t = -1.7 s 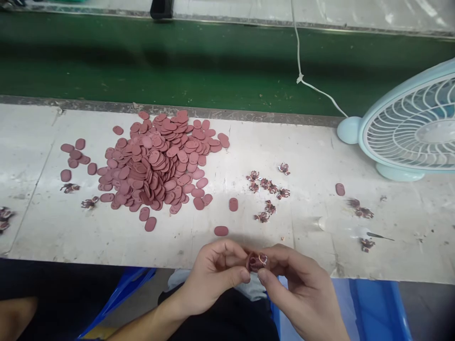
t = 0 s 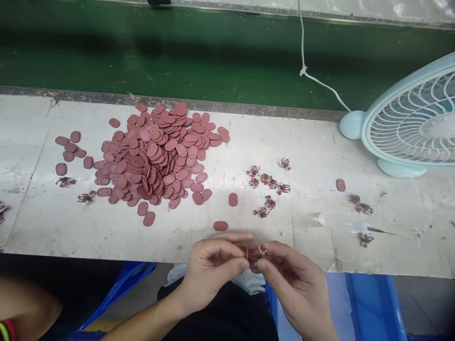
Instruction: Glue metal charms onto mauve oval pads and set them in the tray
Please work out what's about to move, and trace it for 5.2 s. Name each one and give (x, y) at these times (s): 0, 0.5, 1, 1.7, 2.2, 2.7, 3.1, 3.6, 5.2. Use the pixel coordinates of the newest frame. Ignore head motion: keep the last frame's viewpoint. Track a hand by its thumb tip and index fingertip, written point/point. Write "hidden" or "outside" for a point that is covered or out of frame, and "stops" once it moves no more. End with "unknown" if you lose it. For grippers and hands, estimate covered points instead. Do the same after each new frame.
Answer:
clear glue bottle: (345, 224) (345, 224) (345, 224) (345, 224) (345, 224) (352, 279) (328, 275) (318, 293) hidden
mauve oval pad: (250, 255) (350, 301) hidden hidden hidden hidden hidden hidden hidden
metal charm: (261, 251) (366, 311) (327, 258) hidden hidden hidden hidden hidden hidden
mauve oval pad: (220, 225) hidden hidden (224, 240) (265, 273) (261, 271) (252, 265) (248, 258) (243, 254)
left hand: (246, 264)/(246, 258) (221, 236)/(230, 230) unknown
right hand: (260, 261)/(260, 248) (374, 318)/(372, 308) (324, 256)/(324, 255) (333, 252)/(334, 254) (391, 257)/(338, 231) (378, 288)/(321, 258) (330, 280)/(299, 257) (297, 282)/(294, 260) unknown

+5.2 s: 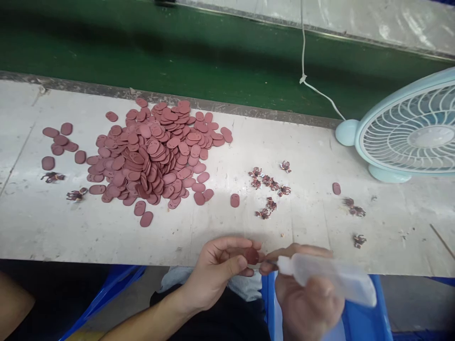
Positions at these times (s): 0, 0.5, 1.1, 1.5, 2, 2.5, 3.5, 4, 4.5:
mauve oval pad: (251, 256) (234, 244) (224, 244) (232, 249) (232, 248) (235, 246) (244, 249) (257, 246) (392, 320)
metal charm: hidden hidden hidden (268, 211) (270, 208) (267, 239) (251, 245) (265, 245) (414, 328)
left hand: (248, 258)/(251, 244) (230, 247)/(233, 235) (221, 243)/(225, 233) (228, 250)/(232, 238) (229, 250)/(233, 237) (232, 255)/(231, 240) (243, 256)/(241, 259) (247, 255)/(248, 245) (238, 206)/(236, 204)

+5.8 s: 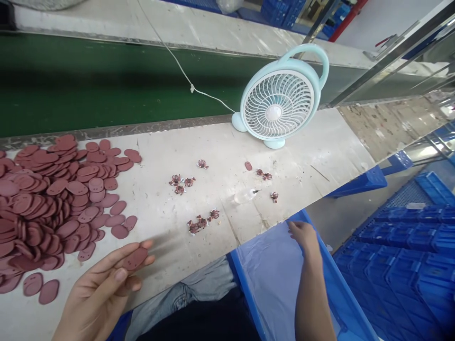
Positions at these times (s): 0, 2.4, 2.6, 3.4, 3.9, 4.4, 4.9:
clear glue bottle: (243, 196) (230, 257) (237, 238) (251, 195) stops
mauve oval pad: (136, 258) (174, 264) (173, 265) (166, 264) (170, 263) (169, 265) (167, 266)
metal charm: (214, 215) (214, 215) (214, 215) (211, 216) (198, 258) (186, 257) (183, 255)
left hand: (134, 264)/(136, 245) (168, 269)/(179, 248) (167, 271)/(178, 250) (158, 266)/(169, 249) (167, 273)/(170, 252) (168, 276)/(165, 264) (167, 274)/(166, 276)

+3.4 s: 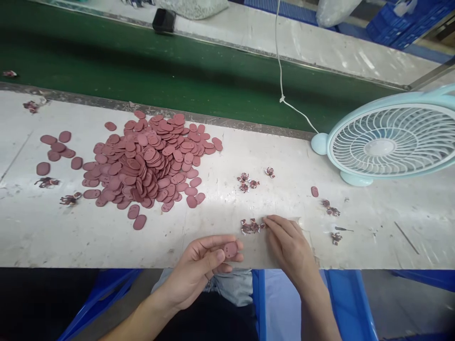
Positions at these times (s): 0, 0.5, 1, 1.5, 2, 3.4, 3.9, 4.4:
mauve oval pad: (230, 250) (236, 252) (237, 254) (236, 254) (242, 254) hidden hidden hidden
metal charm: (264, 224) (259, 262) (245, 254) (244, 251) (250, 251) hidden hidden hidden
mauve oval pad: hidden hidden hidden hidden hidden (215, 223) (215, 222) (221, 254)
left hand: (225, 249)/(233, 239) (233, 260)/(237, 242) (235, 264)/(233, 251) (235, 261)/(235, 263) (236, 259)/(237, 257) (200, 244)/(216, 234) (206, 237)/(216, 230) (215, 251)/(228, 248)
right hand: (272, 231)/(263, 219) (261, 261)/(260, 260) (243, 259)/(242, 257) (243, 261)/(241, 256) (252, 257)/(250, 252) (318, 255)/(321, 254) unknown

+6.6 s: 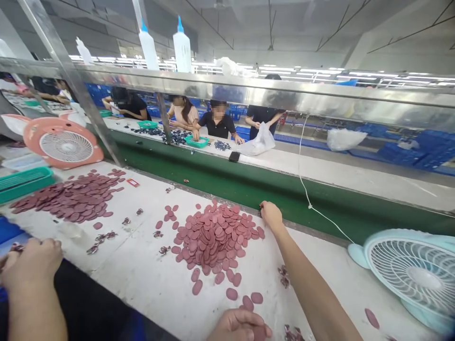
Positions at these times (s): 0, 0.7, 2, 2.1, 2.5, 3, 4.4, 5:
mauve oval pad: (259, 332) (259, 329) outside (273, 340) (269, 332) outside outside (263, 329)
metal charm: (261, 207) (295, 272) stops
left hand: (254, 333)/(262, 325) (255, 324)/(260, 317) outside/(280, 334) outside/(272, 323) (269, 339)/(270, 318) outside/(280, 332) (272, 340)/(278, 336) (257, 325)/(263, 320)
right hand: (256, 204)/(258, 201) outside (320, 329)/(294, 325) (321, 332)/(296, 327) outside/(317, 340) outside outside outside/(350, 333)

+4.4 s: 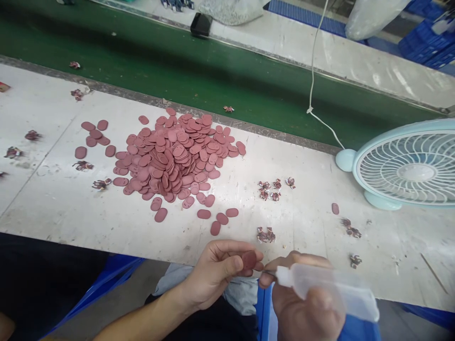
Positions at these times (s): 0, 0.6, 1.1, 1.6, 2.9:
clear glue bottle: (328, 290) (346, 240) stops
mauve oval pad: (248, 260) (236, 244) (236, 249) (233, 243) (253, 255)
metal charm: (228, 109) (228, 109) (255, 106) (259, 216) (272, 257)
left hand: (244, 259)/(252, 249) (229, 244)/(237, 235) (230, 248)/(239, 239) (229, 238)/(233, 232) (249, 258)/(249, 260)
right hand: (318, 287)/(302, 261) (366, 244)/(334, 235) (250, 104)/(255, 101) (254, 212)/(256, 210) (260, 264)/(260, 257)

